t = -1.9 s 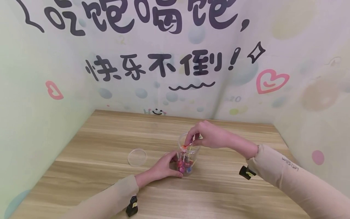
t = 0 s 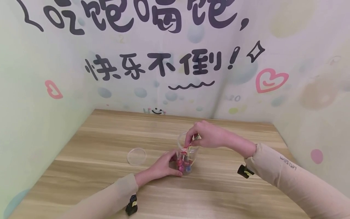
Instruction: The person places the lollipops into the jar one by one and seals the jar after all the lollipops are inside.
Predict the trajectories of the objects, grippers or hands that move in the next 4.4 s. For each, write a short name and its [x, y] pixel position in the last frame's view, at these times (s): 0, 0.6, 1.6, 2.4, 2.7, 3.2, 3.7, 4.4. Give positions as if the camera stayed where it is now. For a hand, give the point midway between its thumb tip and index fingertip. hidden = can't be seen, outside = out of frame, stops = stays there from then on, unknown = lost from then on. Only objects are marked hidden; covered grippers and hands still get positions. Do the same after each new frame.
orange lollipop: [185, 150] [185, 152] [184, 166] stops
left hand: [183, 165] [182, 165] [182, 164] [176, 159] [166, 153] [149, 149] [138, 150] [135, 155]
right hand: [189, 146] [188, 146] [187, 139] [200, 133] [203, 136] [196, 149] [189, 155] [186, 161]

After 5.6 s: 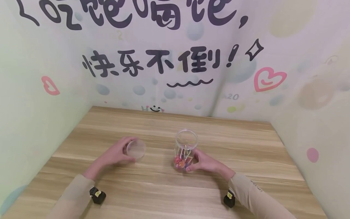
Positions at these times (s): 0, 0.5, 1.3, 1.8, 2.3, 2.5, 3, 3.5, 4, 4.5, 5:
clear round plastic lid: [136, 149] [140, 145] [148, 142] [150, 137] [160, 131] [163, 130] [178, 134] [185, 139] stops
left hand: [137, 149] [142, 145] [150, 143] [154, 134] [162, 133] [167, 131] [184, 136] [189, 139] stops

